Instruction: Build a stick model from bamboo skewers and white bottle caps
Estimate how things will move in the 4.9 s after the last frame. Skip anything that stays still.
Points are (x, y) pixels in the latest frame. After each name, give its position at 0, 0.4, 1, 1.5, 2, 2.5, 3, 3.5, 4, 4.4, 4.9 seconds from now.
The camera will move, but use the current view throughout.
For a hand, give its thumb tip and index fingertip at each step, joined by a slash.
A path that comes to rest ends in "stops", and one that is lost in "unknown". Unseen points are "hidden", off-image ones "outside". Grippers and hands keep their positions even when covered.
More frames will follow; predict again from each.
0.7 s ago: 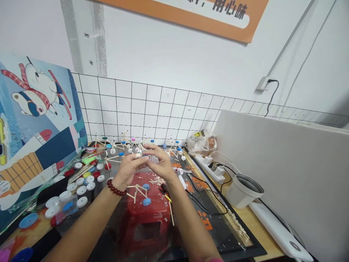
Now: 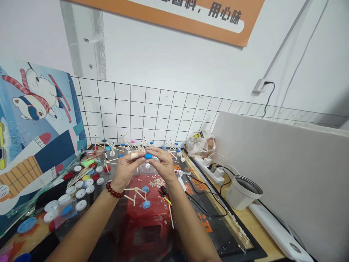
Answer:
blue bottle cap: (148, 156) (146, 155) (147, 157) (148, 154) (148, 156) (147, 157) (147, 159) (146, 158) (147, 167) (148, 173) (140, 183)
left hand: (146, 159)/(144, 154) (144, 157)/(143, 154) (144, 158)/(145, 155) (146, 158)/(148, 153) (145, 159)/(149, 155) (145, 160)/(148, 154) (145, 161)/(148, 157) (149, 158)/(150, 158) (147, 157)/(147, 160) (130, 188)/(131, 184) (134, 188)/(135, 189)
right hand: (146, 159)/(146, 152) (146, 159)/(145, 153) (146, 160)/(144, 154) (148, 158)/(146, 153) (147, 158)/(145, 154) (147, 159)/(146, 153) (148, 160)/(147, 156) (149, 159)/(146, 156) (147, 161)/(142, 156) (148, 175)/(147, 171) (141, 186)/(140, 181)

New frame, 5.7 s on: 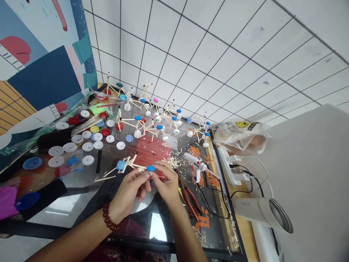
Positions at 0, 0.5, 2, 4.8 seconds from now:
blue bottle cap: (151, 169) (151, 169) (152, 170) (153, 178)
left hand: (152, 172)/(150, 177) (157, 168)/(150, 173) (159, 171)/(150, 176) unknown
right hand: (152, 172)/(151, 166) (153, 173)/(152, 167) (154, 175)/(152, 170) (157, 188)/(155, 179)

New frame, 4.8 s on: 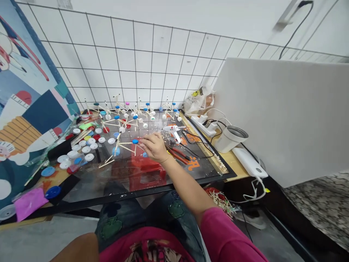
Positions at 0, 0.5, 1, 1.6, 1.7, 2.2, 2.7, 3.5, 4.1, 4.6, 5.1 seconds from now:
bamboo stick tricycle model with light blue wheels: (129, 148) (129, 148) (129, 148) (128, 149) (128, 150) (131, 151) (132, 151) (132, 151) (132, 151) (136, 153) (137, 152)
right hand: (139, 144)/(137, 142) (143, 142)/(142, 138) (135, 151)/(135, 138) (133, 149)/(133, 137) (131, 150)/(132, 139) (132, 148)/(133, 147) (138, 150)/(137, 144) (135, 148)/(134, 146) (143, 153)/(140, 138) (142, 153)/(139, 142) (140, 150)/(139, 148)

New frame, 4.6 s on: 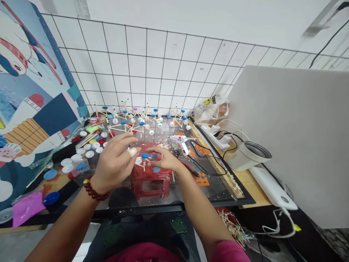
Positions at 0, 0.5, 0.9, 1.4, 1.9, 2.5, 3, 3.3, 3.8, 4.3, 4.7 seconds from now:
left hand: (135, 155)/(142, 151) (140, 156)/(141, 159) stops
right hand: (148, 165)/(145, 152) (145, 162)/(145, 159) (146, 161)/(145, 161) (145, 163)/(143, 158) (141, 164)/(140, 157) (142, 164)/(141, 155) (146, 165)/(144, 151) (146, 167)/(141, 152) (146, 163)/(144, 157) (146, 161)/(144, 161) (145, 163)/(144, 154)

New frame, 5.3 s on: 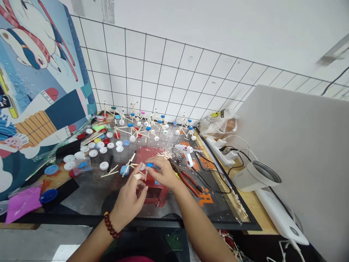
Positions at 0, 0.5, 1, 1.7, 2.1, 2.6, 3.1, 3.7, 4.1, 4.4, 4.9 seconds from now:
left hand: (145, 187)/(147, 181) (145, 186)/(147, 181) (146, 186)/(148, 179) (146, 185)/(149, 177) (145, 185)/(149, 177) (146, 185)/(149, 177) (147, 185)/(150, 177) (140, 185)/(143, 177) (141, 185)/(144, 177) (141, 184)/(143, 176) (123, 175)/(116, 158)
right hand: (146, 168)/(145, 165) (147, 171)/(147, 158) (151, 180)/(153, 155) (153, 189)/(156, 163) (152, 189)/(153, 164) (152, 188)/(155, 163) (153, 185)/(152, 164) (145, 169)/(145, 161) (146, 167)/(145, 164) (146, 169)/(146, 162) (152, 180)/(156, 154)

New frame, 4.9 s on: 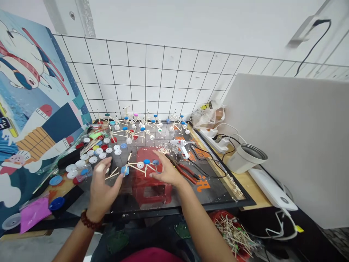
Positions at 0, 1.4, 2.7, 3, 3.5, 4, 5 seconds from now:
blue bottle cap: (147, 162) (141, 152) (145, 161) (147, 159) (147, 158) (145, 157) (157, 160)
bamboo stick tricycle model with light blue wheels: (140, 167) (137, 161) (137, 169) (138, 172) (142, 174) (144, 174) (148, 170)
left hand: (123, 174)/(114, 160) (130, 176)/(127, 160) (125, 185)/(127, 169) (125, 193)/(130, 179) (137, 193)/(133, 189) (139, 194)/(138, 189) (144, 185)/(141, 164)
right hand: (151, 176)/(152, 152) (159, 162)/(157, 153) (151, 171)/(148, 157) (154, 165)/(150, 157) (157, 162)/(153, 155) (154, 180)/(153, 178) (171, 157)/(169, 158)

